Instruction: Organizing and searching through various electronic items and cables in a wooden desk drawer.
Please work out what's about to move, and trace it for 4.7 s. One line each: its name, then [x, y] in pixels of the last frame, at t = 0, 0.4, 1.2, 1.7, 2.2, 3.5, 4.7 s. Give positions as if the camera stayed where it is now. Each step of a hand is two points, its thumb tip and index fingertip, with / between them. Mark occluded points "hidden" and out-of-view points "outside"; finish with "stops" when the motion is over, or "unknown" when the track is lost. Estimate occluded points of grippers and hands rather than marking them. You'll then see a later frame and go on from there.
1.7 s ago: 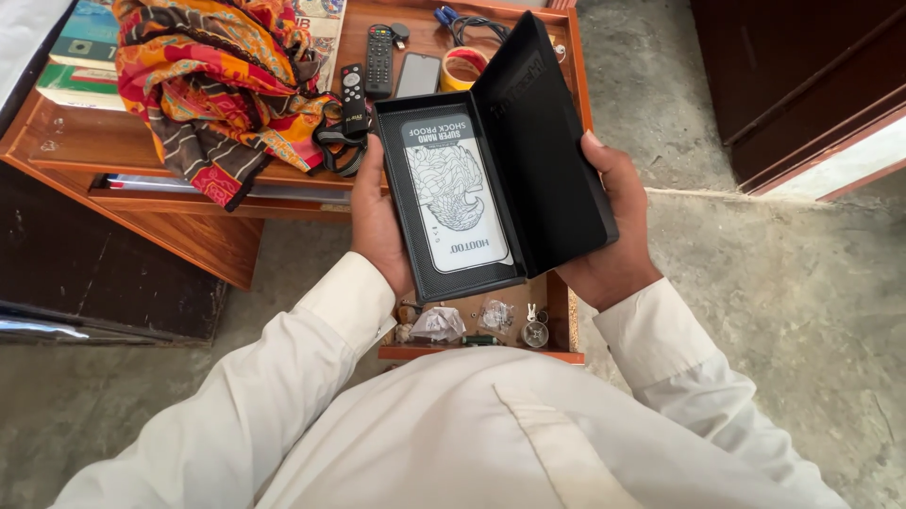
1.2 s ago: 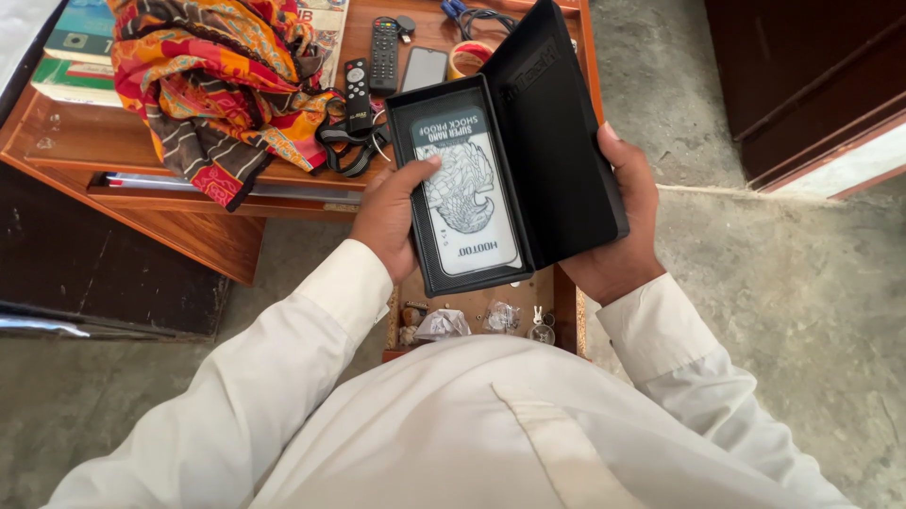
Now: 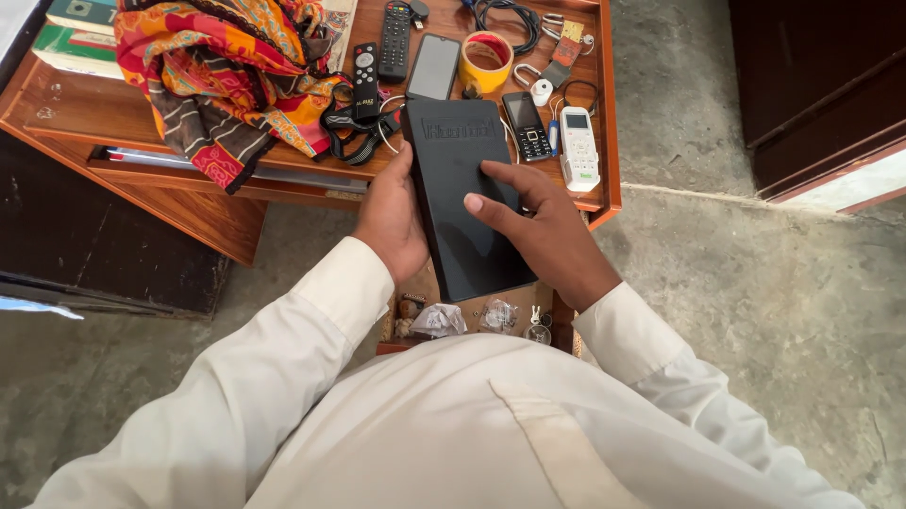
black hinged plastic case: [469, 195] [464, 201] [452, 180] [435, 172] [426, 168] [464, 179] [460, 159]
left hand: [405, 140]/[451, 139] [435, 163]/[451, 165] [399, 157]/[416, 151] [392, 165]/[416, 156] [373, 161]/[401, 154] [417, 161]/[421, 167] [427, 174]/[425, 180]
right hand: [473, 199]/[483, 169] [480, 232]/[490, 166] [529, 177]/[519, 184] [481, 216]/[479, 158] [491, 220]/[484, 170] [554, 193]/[545, 198] [547, 183]/[536, 191]

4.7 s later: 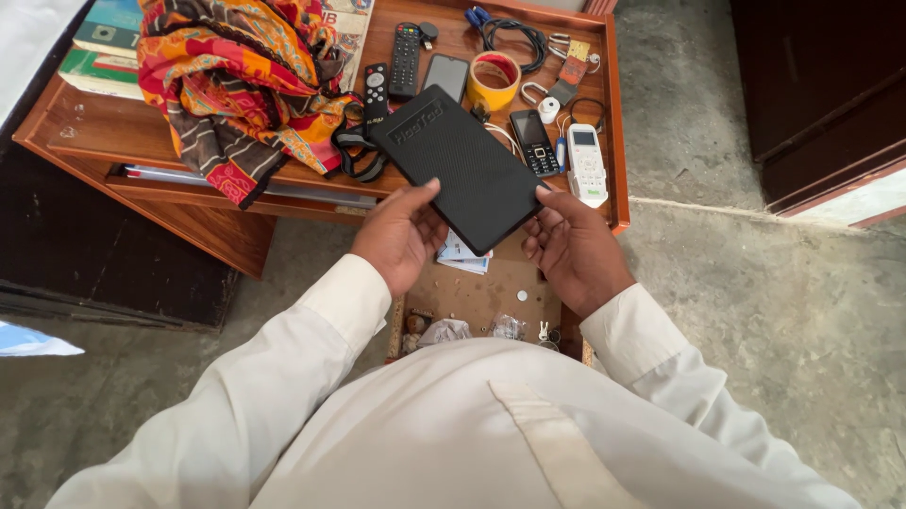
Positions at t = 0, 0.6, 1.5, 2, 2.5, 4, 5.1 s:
black hinged plastic case: [459, 167] [446, 123] [344, 45] [355, 68] [355, 68] hidden hidden
left hand: [428, 182]/[425, 188] [442, 178]/[444, 179] [334, 77]/[334, 81] [379, 184]/[400, 210] [417, 347]/[418, 288] [421, 355]/[422, 318] [421, 357]/[420, 319]
right hand: [545, 191]/[535, 198] [523, 182]/[515, 185] [547, 231]/[541, 237] [533, 315]/[534, 316] [529, 371]/[540, 371] [518, 362]/[530, 359] [516, 363]/[530, 360]

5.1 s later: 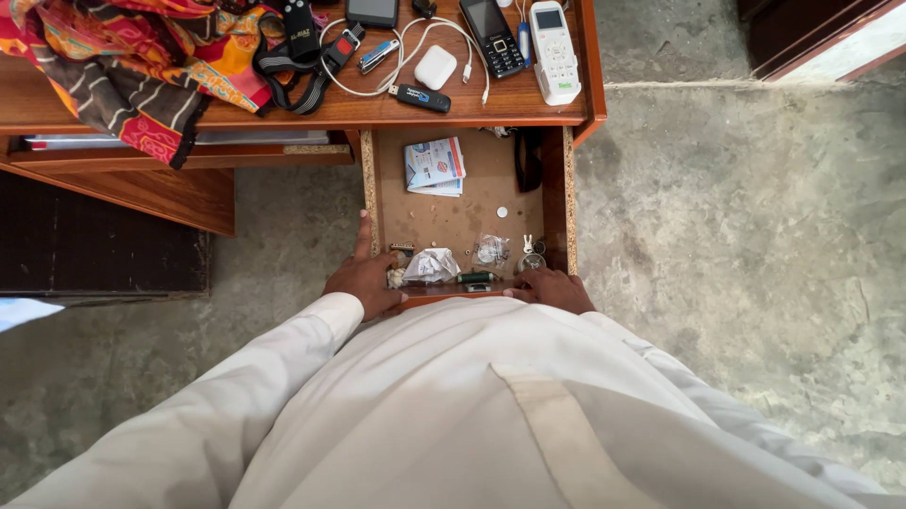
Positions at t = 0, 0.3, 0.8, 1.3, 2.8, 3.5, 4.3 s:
small Toshiba battery: [401, 247] [401, 247] [401, 247] [401, 247] hidden [413, 182] [495, 90]
left hand: [403, 299]/[397, 259] [403, 298]/[392, 284] [402, 295]/[387, 294] [404, 293]/[394, 275] [388, 303]/[396, 267] [387, 298]/[394, 266] [479, 116]/[493, 105]
right hand: [505, 291]/[520, 286] [506, 291]/[520, 285] [505, 292]/[519, 287] [504, 292]/[518, 285] [418, 245]/[419, 243] [444, 211]/[455, 206] [512, 139]/[519, 116]

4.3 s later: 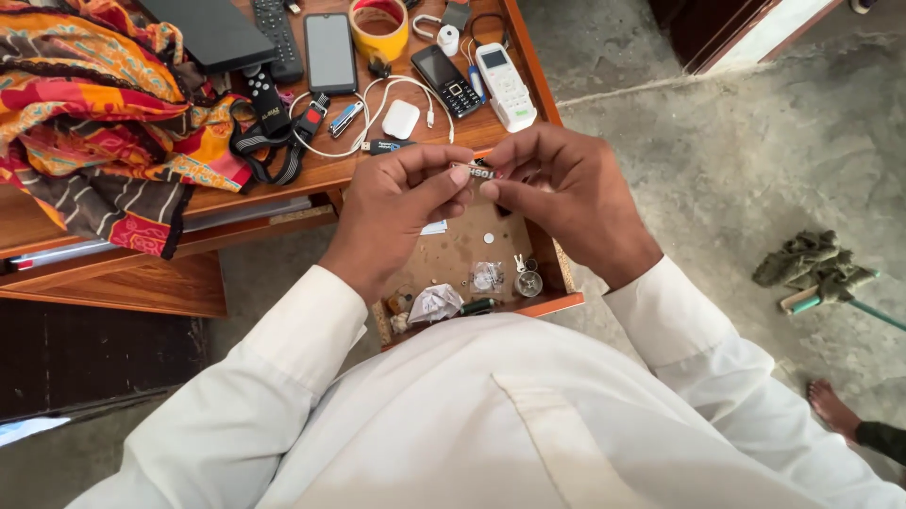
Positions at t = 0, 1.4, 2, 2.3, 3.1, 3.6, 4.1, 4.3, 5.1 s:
small Toshiba battery: [480, 171] [514, 118] [499, 121] [506, 129] [493, 135] [482, 156] [484, 162] [485, 164] [487, 172]
left hand: [460, 171]/[470, 159] [471, 135]/[472, 121] [452, 139]/[452, 120] [473, 140]/[467, 117] [455, 155]/[464, 154] [455, 158]/[480, 191] [457, 170]/[475, 184] [466, 168]/[474, 191] [460, 184]/[474, 197]
right hand: [493, 185]/[494, 164] [530, 131]/[520, 110] [512, 134]/[503, 112] [513, 144]/[503, 121] [505, 143]/[499, 116] [479, 166]/[467, 148] [478, 192]/[463, 175] [477, 194]/[462, 180] [488, 184]/[473, 172]

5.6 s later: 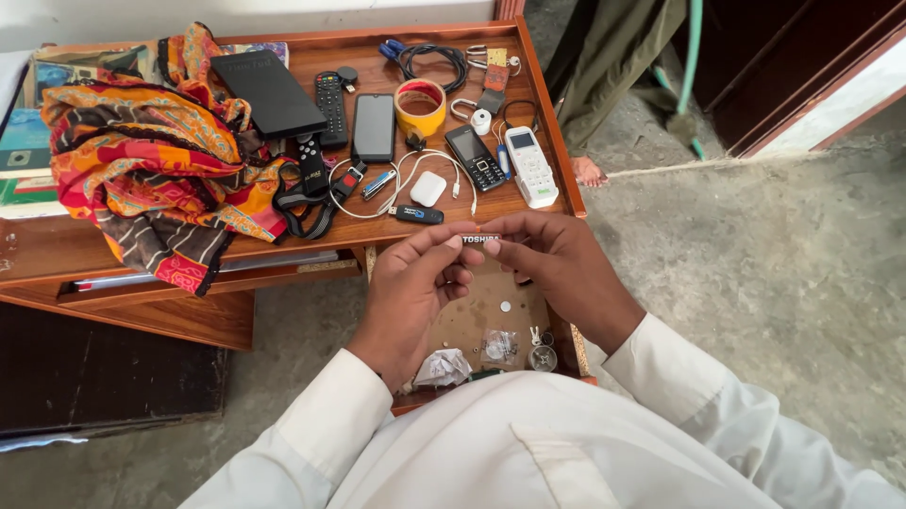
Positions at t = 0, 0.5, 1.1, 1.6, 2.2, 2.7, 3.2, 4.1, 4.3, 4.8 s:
small Toshiba battery: [478, 239] [485, 239] hidden hidden hidden hidden [532, 247] [559, 256] [560, 258] [568, 260]
left hand: [454, 244]/[473, 231] [470, 247]/[485, 232] [468, 238]/[493, 233] [490, 239]/[516, 232] [508, 245]/[530, 239] [513, 243]/[533, 237] [518, 251]/[524, 253] [555, 259]/[559, 259] stops
right hand: [494, 246]/[481, 236] [503, 239]/[485, 225] [491, 250]/[475, 234] [502, 245]/[488, 239] [511, 255]/[506, 239] [529, 241]/[511, 234] [530, 260]/[533, 234] [566, 265]/[557, 255] [571, 270]/[557, 258] [593, 265]/[562, 260]

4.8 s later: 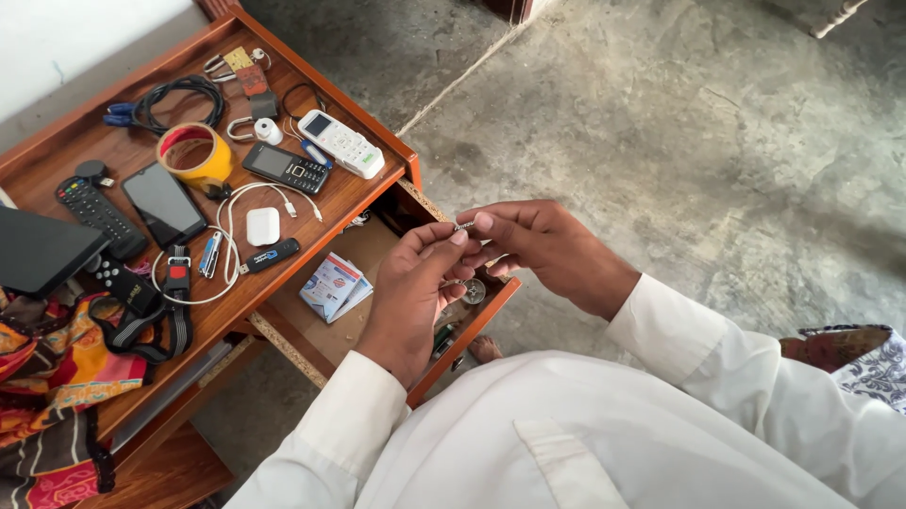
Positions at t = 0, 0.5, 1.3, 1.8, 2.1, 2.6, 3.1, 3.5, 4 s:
small Toshiba battery: [464, 226] [471, 227] [494, 233] [476, 221] [433, 224] [383, 252] [389, 144] [393, 152] hidden
left hand: [458, 236]/[459, 233] [453, 239]/[458, 231] [481, 246]/[493, 226] [455, 227]/[474, 214] [416, 238]/[428, 224] [368, 270]/[365, 256] [415, 289]/[411, 291] [440, 320]/[438, 322] [452, 387]/[439, 391]
right hand: [487, 219]/[459, 228] [495, 214]/[467, 222] [506, 214]/[496, 217] [485, 201]/[477, 207] [449, 211]/[427, 205] [411, 249]/[400, 243] [399, 148]/[399, 137] [396, 150]/[399, 146] [481, 285]/[480, 262]

